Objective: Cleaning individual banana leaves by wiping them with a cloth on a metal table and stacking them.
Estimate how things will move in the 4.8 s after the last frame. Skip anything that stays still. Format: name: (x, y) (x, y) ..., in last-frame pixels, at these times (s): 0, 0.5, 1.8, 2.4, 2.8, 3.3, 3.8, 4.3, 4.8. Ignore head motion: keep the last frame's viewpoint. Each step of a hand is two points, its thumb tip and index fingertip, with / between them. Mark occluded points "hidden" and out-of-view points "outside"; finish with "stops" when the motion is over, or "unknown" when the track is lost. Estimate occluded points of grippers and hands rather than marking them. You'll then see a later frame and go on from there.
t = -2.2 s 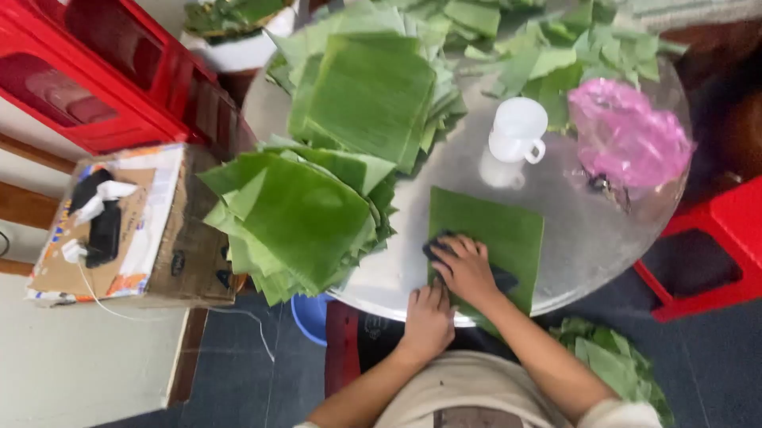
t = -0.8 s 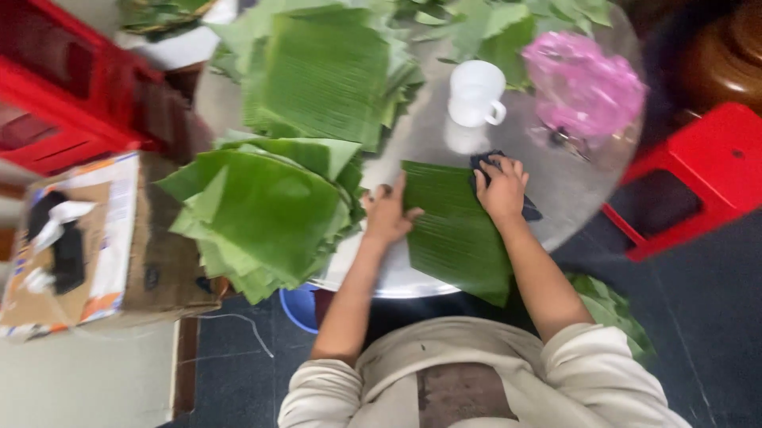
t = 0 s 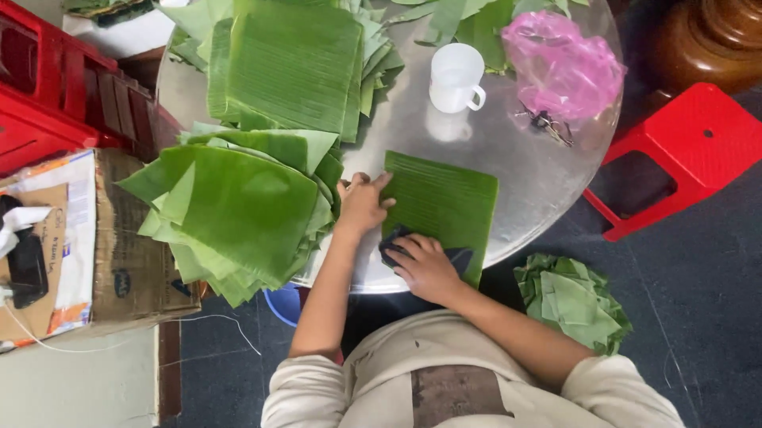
dark wiping cloth: (417, 252) (464, 192) (551, 194) (549, 198) (551, 198) (548, 195) (527, 196) (393, 219) (379, 174)
square banana leaf piece: (441, 216) (431, 214) (436, 215) (437, 215) (437, 213) (449, 239) (422, 212) (416, 205) (416, 211)
left hand: (392, 204)/(390, 175) (395, 224)/(375, 191) (435, 286)/(433, 275) (431, 280)/(443, 265) (420, 255)/(440, 235) (413, 199)/(429, 179) (398, 281)/(370, 230) (400, 284)/(354, 224) (398, 288)/(373, 229)
right hand: (394, 266)/(387, 252) (439, 183)/(438, 181) (543, 194)/(546, 182) (543, 194)/(547, 183) (543, 196)/(547, 185) (544, 196)/(546, 185) (513, 201)/(512, 191) (376, 226)/(368, 215) (356, 161)/(355, 153)

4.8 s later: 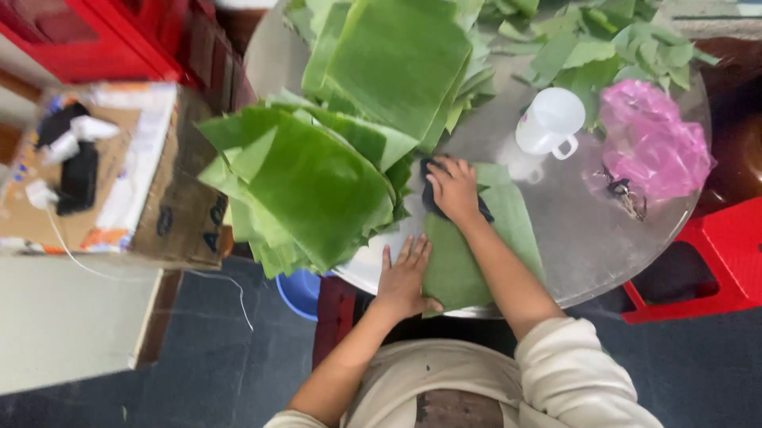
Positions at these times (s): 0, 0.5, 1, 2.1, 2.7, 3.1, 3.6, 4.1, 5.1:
dark wiping cloth: (446, 193) (509, 224) (476, 231) (482, 194) (461, 225) (452, 296) (461, 246) (453, 263) (490, 229)
left hand: (440, 311)/(428, 244) (438, 278)/(433, 243) (434, 233)/(432, 212) (426, 230)/(431, 211) (423, 231)/(431, 209) (427, 239)/(434, 214) (426, 262)/(433, 234) (421, 267)/(431, 232) (425, 261)/(431, 234)
right hand: (428, 174)/(429, 166) (507, 215)/(508, 204) (458, 222)/(454, 213) (463, 184)/(463, 180) (437, 227)/(432, 216) (426, 320)/(419, 312) (437, 251)/(436, 231) (433, 273)/(431, 249) (475, 226)/(472, 215)

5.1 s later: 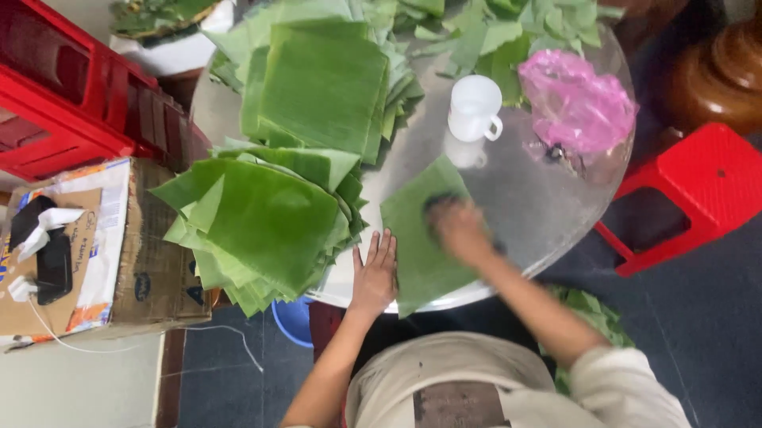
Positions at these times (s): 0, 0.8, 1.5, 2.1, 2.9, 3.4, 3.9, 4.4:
dark wiping cloth: (450, 220) (409, 310) (562, 244) (552, 259) (541, 255) (537, 256) (521, 249) (523, 246)
square banana leaf piece: (435, 234) (438, 230) (444, 202) (407, 239) (234, 201) stops
left hand: (392, 265)/(393, 239) (390, 270)/(397, 246) (412, 239)/(418, 235) (336, 198)/(335, 196) (173, 261)/(173, 264) (172, 223)/(166, 219) (291, 116)/(248, 119) (282, 108)/(262, 105)
right hand: (436, 221)/(430, 211) (413, 310)/(396, 307) (589, 232)/(586, 221) (572, 243)/(568, 235) (556, 239)/(556, 229) (546, 239)/(546, 229) (517, 251)/(516, 242) (518, 250)/(517, 242)

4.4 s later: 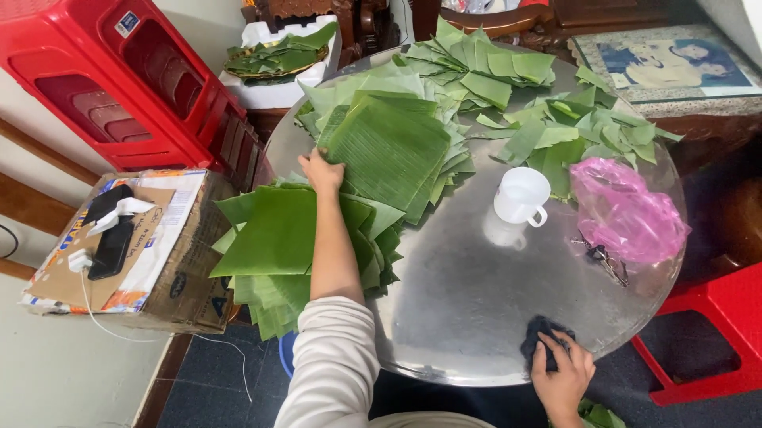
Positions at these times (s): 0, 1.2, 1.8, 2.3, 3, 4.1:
dark wiping cloth: (547, 341) (545, 345) (477, 296) (517, 287) (463, 278) (484, 278)
square banana leaf piece: (389, 152) (444, 340) (479, 339) (477, 335) (488, 319) (486, 298)
left hand: (343, 161)/(327, 156) (387, 321)/(382, 305) (446, 304)/(441, 286) (427, 303)/(433, 289) (423, 290)/(429, 288) (441, 302)/(435, 268)
right hand: (541, 344)/(541, 336) (540, 344)/(540, 339) (473, 289)/(464, 281) (507, 280)/(499, 270) (447, 275)/(439, 268) (475, 272)/(475, 258)

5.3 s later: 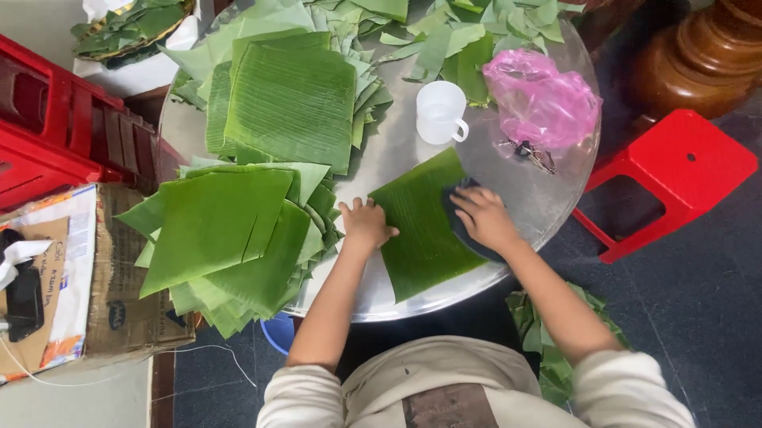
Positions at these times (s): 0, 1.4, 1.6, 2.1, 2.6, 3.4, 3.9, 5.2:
dark wiping cloth: (472, 216) (488, 228) (421, 226) (421, 227) (399, 234) (376, 225) (378, 224) (376, 217)
square banana leaf piece: (433, 224) (420, 206) (421, 201) (422, 202) (420, 196) (418, 195) (415, 193) (411, 188)
left hand: (397, 235)/(377, 215) (370, 263)/(378, 251) (402, 270)/(409, 261) (388, 254)/(390, 255) (381, 258)/(386, 259) (356, 263)/(358, 266) (334, 283)/(335, 281) (338, 248)/(340, 229)
right hand: (457, 209)/(449, 197) (487, 225)/(484, 214) (415, 226)/(406, 217) (410, 230)/(404, 221) (386, 239)/(376, 230) (373, 231)/(357, 220) (374, 233)/(357, 224) (373, 232)/(350, 214)

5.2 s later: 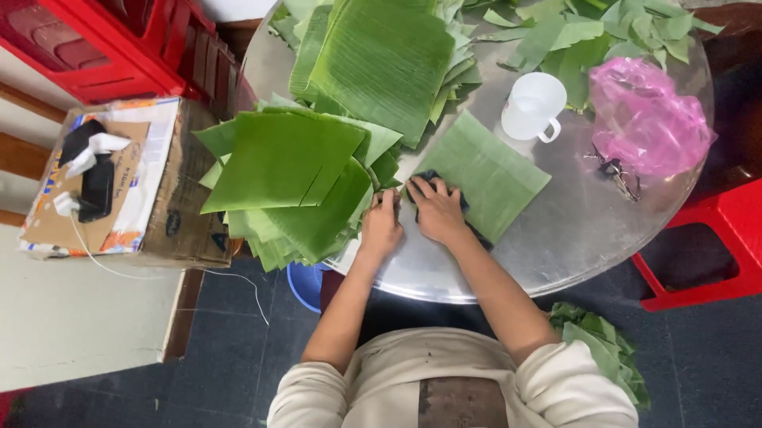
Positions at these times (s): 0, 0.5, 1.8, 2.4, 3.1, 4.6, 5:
dark wiping cloth: (433, 197) (441, 213) (438, 195) (439, 202) (441, 203) (465, 190) (452, 190)
square banana leaf piece: (479, 177) (483, 188) (483, 216) (480, 213) (474, 224) stops
left hand: (390, 217)/(397, 199) (404, 230)/(408, 198) (419, 238)/(411, 195) (417, 243)/(408, 195) (409, 247)/(407, 195) stops
right hand: (427, 211)/(408, 188) (429, 220)/(411, 216) (416, 206)/(412, 187) (414, 217)/(410, 195) (419, 208)/(410, 193) (448, 188)/(445, 176) (437, 191)/(435, 180)

